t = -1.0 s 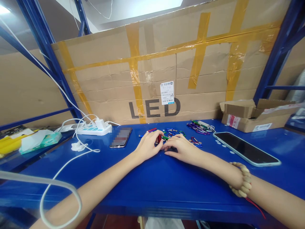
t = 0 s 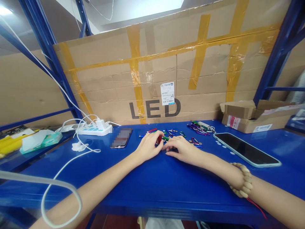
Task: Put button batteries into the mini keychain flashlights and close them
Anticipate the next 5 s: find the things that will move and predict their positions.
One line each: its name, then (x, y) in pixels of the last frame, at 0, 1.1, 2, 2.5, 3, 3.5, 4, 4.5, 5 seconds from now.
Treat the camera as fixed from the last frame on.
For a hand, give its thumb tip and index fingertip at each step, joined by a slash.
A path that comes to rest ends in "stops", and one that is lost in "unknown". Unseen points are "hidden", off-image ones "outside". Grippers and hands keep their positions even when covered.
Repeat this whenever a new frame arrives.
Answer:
left hand: (162, 140)/(164, 138) (163, 140)/(165, 139) (163, 141)/(165, 139) (163, 141)/(165, 138) (163, 141)/(165, 138) (163, 141)/(163, 138) (163, 140)/(164, 133) stops

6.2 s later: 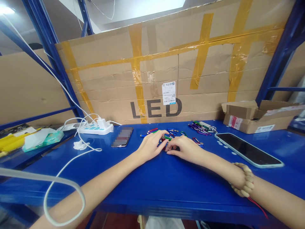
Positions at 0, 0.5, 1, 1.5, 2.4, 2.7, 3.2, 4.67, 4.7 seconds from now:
red mini keychain flashlight: (163, 138) (162, 138) (163, 139) (163, 140) (163, 142) (152, 130) (156, 137) (155, 133) (155, 133)
left hand: (167, 140)/(169, 134) (167, 140)/(167, 131) (169, 143)/(169, 132) (170, 143)/(169, 133) (166, 143)/(165, 145) (156, 129)/(156, 135) (159, 142)/(158, 139) (164, 130)/(160, 137) (164, 131)/(160, 137)
right hand: (168, 152)/(167, 153) (170, 136)/(169, 136) (168, 138)/(166, 141) (168, 139)/(165, 140) (168, 143)/(166, 141) (170, 137)/(165, 128) (170, 137)/(166, 136) stops

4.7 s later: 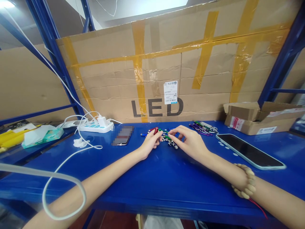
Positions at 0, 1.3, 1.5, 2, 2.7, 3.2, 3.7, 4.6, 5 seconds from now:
red mini keychain flashlight: (156, 132) (160, 138) (161, 139) (161, 142) (157, 139) (150, 132) stops
left hand: (166, 130)/(161, 136) (168, 138)/(159, 144) (168, 141)/(161, 145) (168, 145)/(168, 148) (165, 139)/(162, 143) (155, 129)/(154, 136) stops
right hand: (170, 136)/(169, 136) (169, 136)/(168, 135) (169, 137)/(166, 136) (166, 141)/(165, 142) (168, 140)/(163, 139) (166, 148)/(164, 139) (163, 150)/(163, 139) (167, 147)/(166, 148) (167, 148)/(167, 148)

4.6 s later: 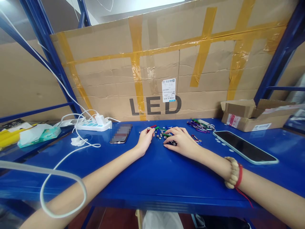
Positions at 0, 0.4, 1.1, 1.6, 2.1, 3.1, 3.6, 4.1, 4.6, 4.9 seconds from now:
red mini keychain flashlight: (149, 131) (150, 131) (156, 135) (158, 140) (158, 139) (158, 138) (153, 135) (151, 133) stops
left hand: (155, 128)/(153, 134) (155, 128)/(154, 135) (163, 134)/(158, 139) (164, 141)/(164, 145) (163, 142)/(161, 144) (160, 142)/(161, 143) (160, 132)/(156, 140) (158, 130)/(154, 140) stops
right hand: (165, 145)/(164, 145) (165, 145)/(165, 145) (165, 138)/(164, 139) (164, 139)/(160, 140) (164, 139)/(160, 140) (165, 140)/(162, 141) (167, 137)/(164, 136) (169, 143)/(167, 141) (169, 143)/(165, 140) (168, 144)/(165, 143)

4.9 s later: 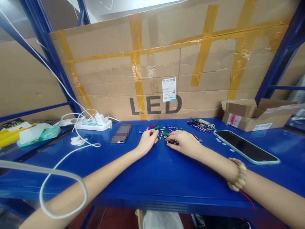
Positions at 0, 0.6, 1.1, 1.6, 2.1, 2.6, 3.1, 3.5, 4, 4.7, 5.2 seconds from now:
left hand: (159, 129)/(155, 139) (159, 129)/(155, 140) (163, 129)/(157, 140) (164, 134)/(158, 141) stops

